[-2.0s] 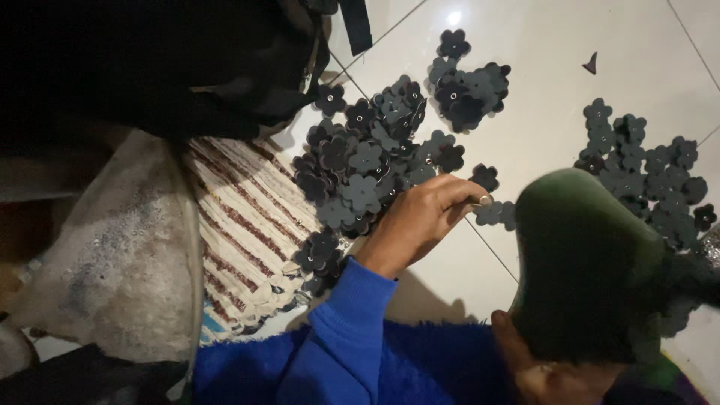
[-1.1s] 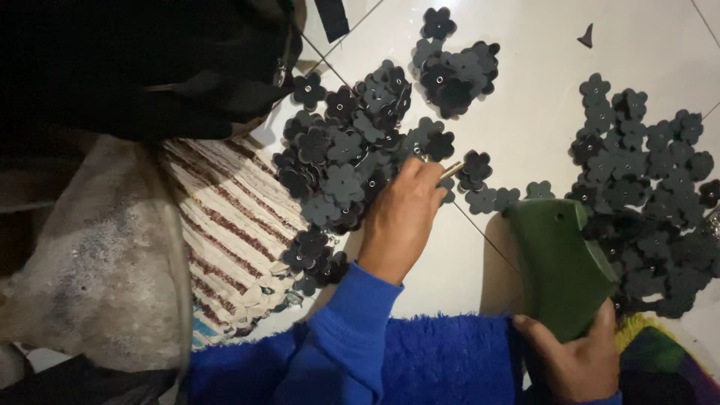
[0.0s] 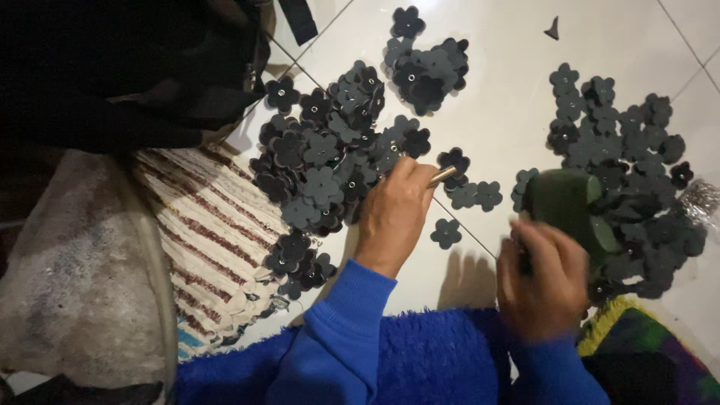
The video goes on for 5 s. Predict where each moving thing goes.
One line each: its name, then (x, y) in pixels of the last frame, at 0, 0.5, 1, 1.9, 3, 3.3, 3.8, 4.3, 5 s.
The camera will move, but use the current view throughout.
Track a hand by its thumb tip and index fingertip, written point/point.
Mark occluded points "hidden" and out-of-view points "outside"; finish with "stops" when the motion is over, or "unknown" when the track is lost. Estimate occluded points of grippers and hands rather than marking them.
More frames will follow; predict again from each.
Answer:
metal punch rod: (442, 175) (425, 170) (394, 152) (420, 161) (425, 173) (421, 171) (424, 175) stops
dark flower cutout: hidden (496, 199) (415, 145) hidden (444, 174) (443, 174) (444, 182) (444, 183) (453, 186)
left hand: (435, 186)/(433, 177) (450, 182)/(443, 168) (422, 152)/(420, 148) (435, 163)/(433, 172) (436, 175)/(440, 162) (432, 174)/(437, 156) (432, 181)/(434, 150) (433, 179)/(432, 151) (448, 187)/(446, 155)
right hand: (512, 247)/(524, 228) (489, 203)/(500, 194) (455, 179)/(460, 167) (462, 174)/(468, 169) (447, 187)/(454, 177) (447, 194)/(453, 177) (451, 190)/(458, 183) (446, 193)/(453, 182) (467, 199)/(475, 182)

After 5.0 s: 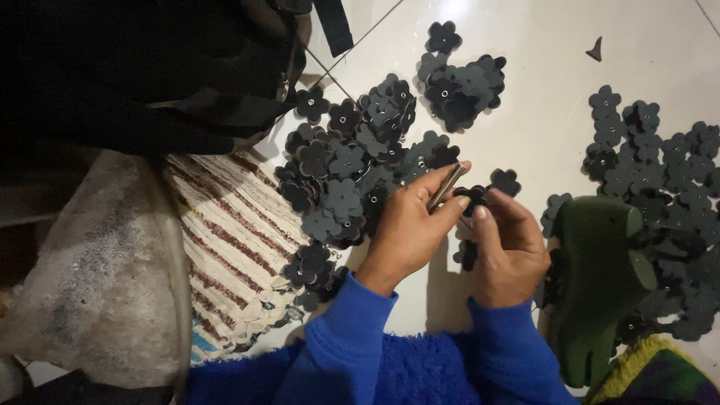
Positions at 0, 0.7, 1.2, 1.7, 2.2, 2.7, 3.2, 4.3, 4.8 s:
metal punch rod: (447, 187) (463, 197) (436, 174) (439, 158) (445, 157) (442, 161) (430, 172) (463, 205) (473, 206)
dark flower cutout: (471, 199) (468, 209) (462, 209) (453, 218) (454, 215) (454, 213) (443, 214) hidden hidden
left hand: (466, 200)/(466, 168) (459, 208)/(457, 194) (454, 177)/(452, 159) (446, 174)/(453, 142) (452, 176)/(455, 150) (454, 176)/(454, 156) (440, 185)/(439, 171) (455, 215)/(465, 199) (473, 212)/(479, 198)
right hand: (485, 213)/(494, 197) (470, 217)/(474, 208) (470, 221)/(476, 211) (455, 229)/(468, 212) (446, 217)/(457, 209) (448, 227)/(463, 202) (446, 226)/(457, 199) (455, 238)/(470, 211) (561, 308)/(607, 284)

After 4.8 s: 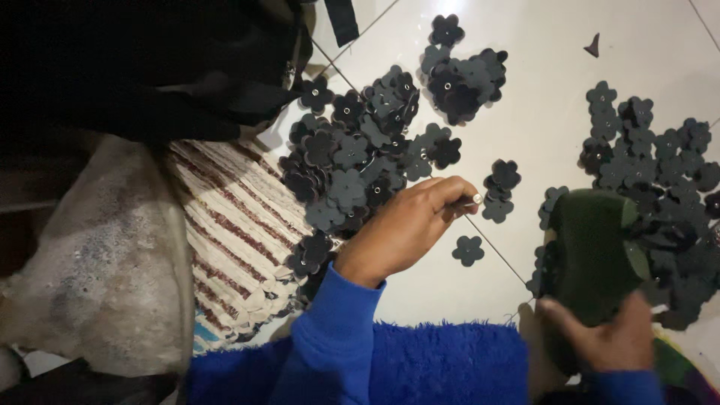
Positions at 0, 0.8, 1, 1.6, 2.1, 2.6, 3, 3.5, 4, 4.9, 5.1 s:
green shoe last: (593, 264) (540, 271) (662, 294) (596, 272) (497, 258) (557, 311) (612, 291) (599, 273) (583, 262) (599, 271) (599, 271)
metal punch rod: (467, 202) (477, 209) (480, 211) (469, 188) (425, 146) (458, 162) (457, 193) (502, 243) (427, 163) (436, 159) (447, 166)
dark flower cutout: hidden hidden hidden hidden hidden (450, 209) (480, 249) (515, 294) (515, 294) hidden hidden
left hand: (467, 208)/(473, 195) (470, 214)/(489, 193) (468, 218)/(488, 207) (464, 199)/(480, 182) (440, 153)/(446, 127) (446, 179)/(451, 160) (439, 207)/(439, 199) (473, 258)/(483, 260) (441, 180)/(447, 171) (468, 165)/(451, 158) (470, 180)/(459, 170)
right hand: (551, 303)/(596, 280) (502, 314)/(554, 264) (514, 324)/(571, 266) (530, 333)/(588, 260) (494, 317)/(547, 256) (537, 365)/(579, 302) (555, 345)/(619, 298) (557, 323)/(599, 294) (552, 290)/(611, 267) (488, 183)/(490, 175) (481, 184)/(482, 176)

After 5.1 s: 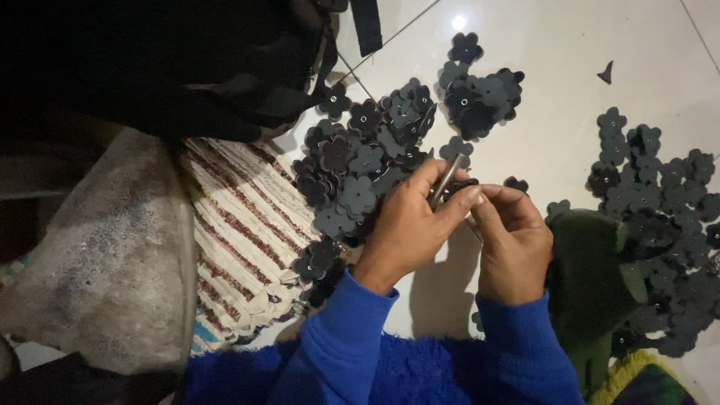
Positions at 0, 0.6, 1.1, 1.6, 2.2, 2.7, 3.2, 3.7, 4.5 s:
metal punch rod: (447, 179) (404, 160) (435, 175) (440, 181) (445, 184) (456, 191) (454, 193) (451, 198) (406, 170)
dark flower cutout: (464, 189) (441, 163) (466, 179) (467, 184) (467, 186) (468, 197) (474, 199) (468, 206) hidden
left hand: (469, 194)/(458, 183) (436, 161)/(429, 153) (455, 175)/(452, 167) (454, 180)/(456, 175) (456, 190)/(458, 178) (457, 199)/(457, 184) (462, 199)/(458, 184) (455, 209)/(455, 190) (436, 176)/(427, 162)
right hand: (480, 199)/(480, 191) (469, 180)/(478, 174) (476, 196)/(488, 188) (473, 198)/(477, 184) (468, 200)/(475, 189) (466, 207)/(476, 199) (467, 206)/(481, 190) (463, 215)/(479, 191) (435, 268)/(434, 246)

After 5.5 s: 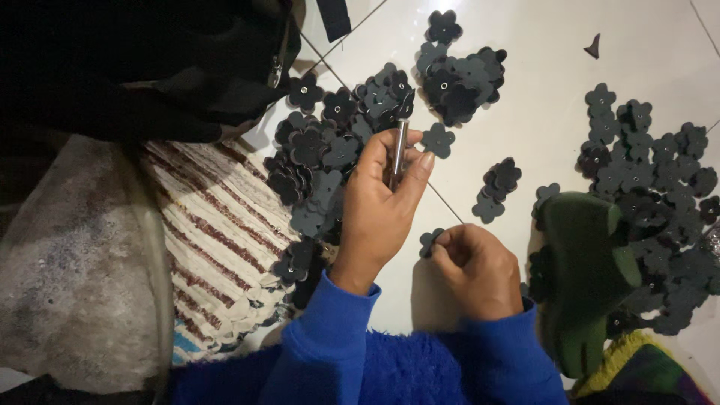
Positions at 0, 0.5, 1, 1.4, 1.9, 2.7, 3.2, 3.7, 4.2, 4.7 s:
metal punch rod: (397, 153) (399, 156) (421, 161) (401, 152) (399, 150) (395, 145) (395, 144) (400, 144) (429, 154) (439, 162)
dark flower cutout: (433, 243) (453, 244) stops
dark flower cutout: (505, 173) (501, 174) (471, 182) (449, 156) (429, 153) (436, 142) (436, 140) (440, 141) (461, 161) (463, 166)
left hand: (430, 159)/(420, 141) (431, 166)/(422, 147) (456, 169)/(441, 152) (436, 150)/(425, 144) (434, 145)/(427, 142) (430, 146)/(416, 129) (431, 141)/(415, 125) (435, 143)/(421, 126) (457, 159)/(449, 138) (459, 167)/(458, 152)
right hand: (438, 249)/(446, 241) (492, 189)/(514, 177) (474, 191)/(480, 174) (437, 198)/(445, 187) (433, 198)/(441, 186) (431, 205)/(434, 188) (428, 207)/(437, 184) (430, 206)/(434, 188) (472, 181)/(481, 173) (466, 183)/(475, 173)

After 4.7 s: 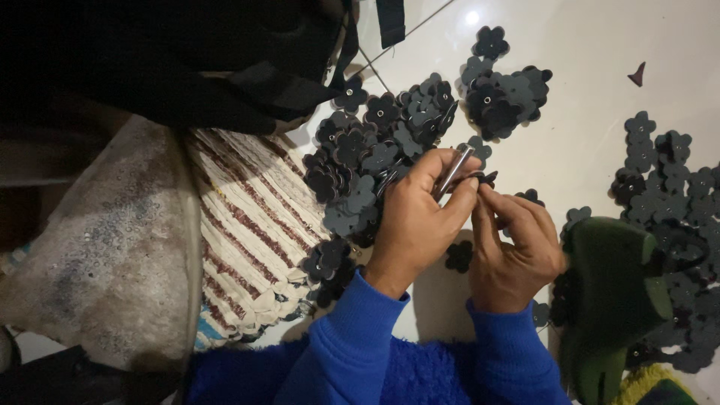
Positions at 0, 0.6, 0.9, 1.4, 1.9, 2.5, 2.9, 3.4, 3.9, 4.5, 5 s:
metal punch rod: (453, 173) (458, 177) (460, 180) (455, 176) (454, 175) (468, 186) (459, 178) (459, 176) (462, 178) (469, 180) (471, 183)
dark flower cutout: (480, 179) (484, 190) (488, 192) (490, 188) (487, 191) (498, 195) (492, 186) (492, 187) (492, 191) (488, 198) (486, 202)
left hand: (473, 180)/(473, 165) (471, 186)/(471, 173) (475, 188)/(478, 175) (476, 192)/(478, 166) (476, 193)/(478, 168) (481, 200)/(484, 178) (476, 192)/(480, 166) (476, 190)/(480, 166) (479, 192)/(483, 170) (478, 198)/(480, 173) (478, 202)/(475, 176)
right hand: (478, 196)/(489, 188) (479, 200)/(494, 184) (485, 201)/(501, 184) (486, 201)/(509, 188) (486, 207)/(512, 198) (491, 206)/(523, 194) (490, 203)/(502, 198) (492, 204)/(499, 198) (491, 203)/(506, 195) (497, 213)/(522, 189) (489, 213)/(518, 190)

